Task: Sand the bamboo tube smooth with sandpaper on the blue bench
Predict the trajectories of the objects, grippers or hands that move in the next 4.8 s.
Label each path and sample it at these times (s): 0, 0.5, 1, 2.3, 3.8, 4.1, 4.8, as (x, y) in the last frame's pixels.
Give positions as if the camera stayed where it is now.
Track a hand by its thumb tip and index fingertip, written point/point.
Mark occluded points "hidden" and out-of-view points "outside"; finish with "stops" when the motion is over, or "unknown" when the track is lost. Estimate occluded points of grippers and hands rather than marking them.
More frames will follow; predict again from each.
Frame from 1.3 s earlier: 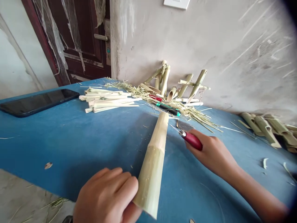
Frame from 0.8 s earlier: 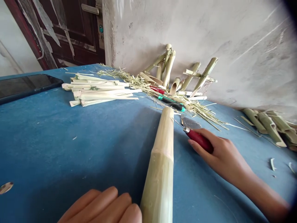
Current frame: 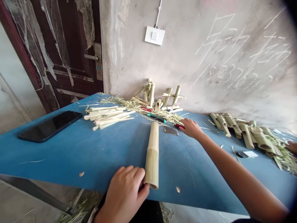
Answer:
pale bamboo tube: (153, 154) (151, 154) (150, 155) (175, 121) (142, 124) (149, 130) (154, 130)
dark grey sandpaper piece: (171, 131) (174, 145) (196, 190) (169, 123) (183, 115) (176, 113) (178, 117)
left hand: (140, 179)/(141, 185) (128, 164)/(149, 154) (155, 139)/(159, 134) (152, 136)/(150, 128) (148, 127)/(148, 128) (153, 134)/(153, 132) (151, 142)/(155, 121)
right hand: (179, 126)/(178, 124) (172, 153)/(170, 139) (197, 205)/(186, 176) (175, 131)/(159, 117) (180, 116)/(175, 116) (176, 117)/(174, 112) (173, 121)/(175, 115)

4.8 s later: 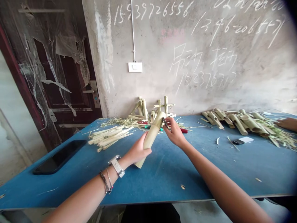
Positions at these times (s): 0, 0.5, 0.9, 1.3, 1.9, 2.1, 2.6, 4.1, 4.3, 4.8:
pale bamboo tube: (150, 138) (149, 132) (150, 127) (159, 130) (154, 135) (152, 133) (150, 132) (150, 143) (153, 140) (149, 143)
dark grey sandpaper piece: (166, 122) (157, 133) (157, 134) (154, 137) (168, 131) (155, 140) (152, 138) (166, 135) (146, 145) (148, 141)
left hand: (150, 149)/(150, 130) (149, 146)/(148, 128) (147, 141)/(145, 128) (150, 149)/(149, 140) (150, 148)/(148, 141) (149, 147)/(148, 142) (148, 145)/(147, 143) (144, 150)/(144, 143) (145, 150)/(142, 145) (144, 148)/(142, 142)
right hand: (164, 126)/(164, 121) (154, 138)/(155, 131) (154, 139)/(155, 131) (153, 141)/(152, 135) (161, 132)/(161, 128) (152, 144)/(150, 136) (152, 142)/(151, 132) (165, 138)/(158, 134) (155, 147)/(145, 142) (155, 143)/(149, 139)

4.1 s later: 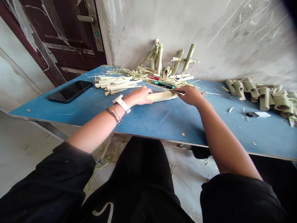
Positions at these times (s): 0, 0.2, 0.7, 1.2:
dark grey sandpaper piece: (178, 92) (155, 97) (157, 94) (163, 94)
left hand: (152, 101)/(152, 96) (153, 102)/(150, 97) (152, 100)/(150, 95) (153, 96)/(149, 99)
right hand: (175, 95)/(169, 90) (163, 101)/(154, 94) (165, 98)/(158, 93) (162, 101)/(157, 92)

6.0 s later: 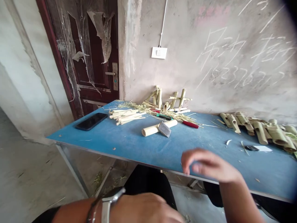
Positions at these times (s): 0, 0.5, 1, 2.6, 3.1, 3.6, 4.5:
dark grey sandpaper piece: (164, 129) (164, 129) (164, 129) (165, 133) (164, 132) (170, 132) hidden
right hand: (186, 170)/(181, 176) (165, 127)/(162, 128) (162, 114)/(164, 110) (158, 131)/(156, 125) (161, 136)/(155, 124) (167, 134)/(162, 121) (155, 131)/(153, 122)

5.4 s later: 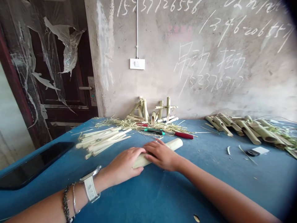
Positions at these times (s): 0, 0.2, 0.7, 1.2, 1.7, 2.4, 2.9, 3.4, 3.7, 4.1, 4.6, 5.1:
left hand: (141, 168)/(147, 154) (141, 167)/(146, 154) (140, 161)/(144, 151) (139, 161)/(145, 150) (139, 161)/(144, 149) (146, 177)/(147, 162) unknown
right hand: (149, 152)/(146, 150) (155, 143)/(154, 144) (152, 148)/(151, 148) (149, 150)/(147, 149) (157, 142)/(155, 144) (141, 157)/(137, 149) (132, 171)/(125, 157) (136, 171)/(126, 155) (160, 136)/(157, 132) (165, 134)/(161, 131) stops

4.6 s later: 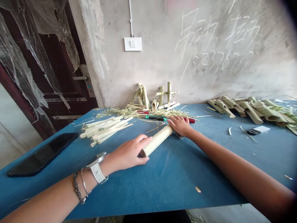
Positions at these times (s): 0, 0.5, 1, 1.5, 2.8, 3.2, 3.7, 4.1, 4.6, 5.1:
pale bamboo tube: (158, 139) (158, 139) (160, 136) (164, 137) (152, 131) (151, 130) (152, 129) (152, 132) (151, 133) (147, 111)
dark grey sandpaper piece: (178, 133) (175, 132) (177, 131) (179, 131) (165, 133) (168, 130) (166, 132) (167, 125) (159, 122) (166, 127)
left hand: (149, 158)/(153, 138) (147, 156)/(154, 137) (143, 149)/(156, 145) (149, 151)/(154, 151) (142, 145)/(138, 135) (137, 136)/(137, 132) (138, 138)/(139, 131) (143, 141)/(142, 134) (143, 149)/(143, 136) (134, 122)/(139, 123)
right hand: (166, 120)/(163, 118) (167, 119)/(164, 118) (170, 117)/(169, 119) (173, 119)/(171, 125) (160, 138)/(162, 129) (167, 134)/(166, 129) (162, 136)/(167, 131) (170, 127)/(169, 126) (164, 123)/(155, 121) (171, 125)/(165, 126)

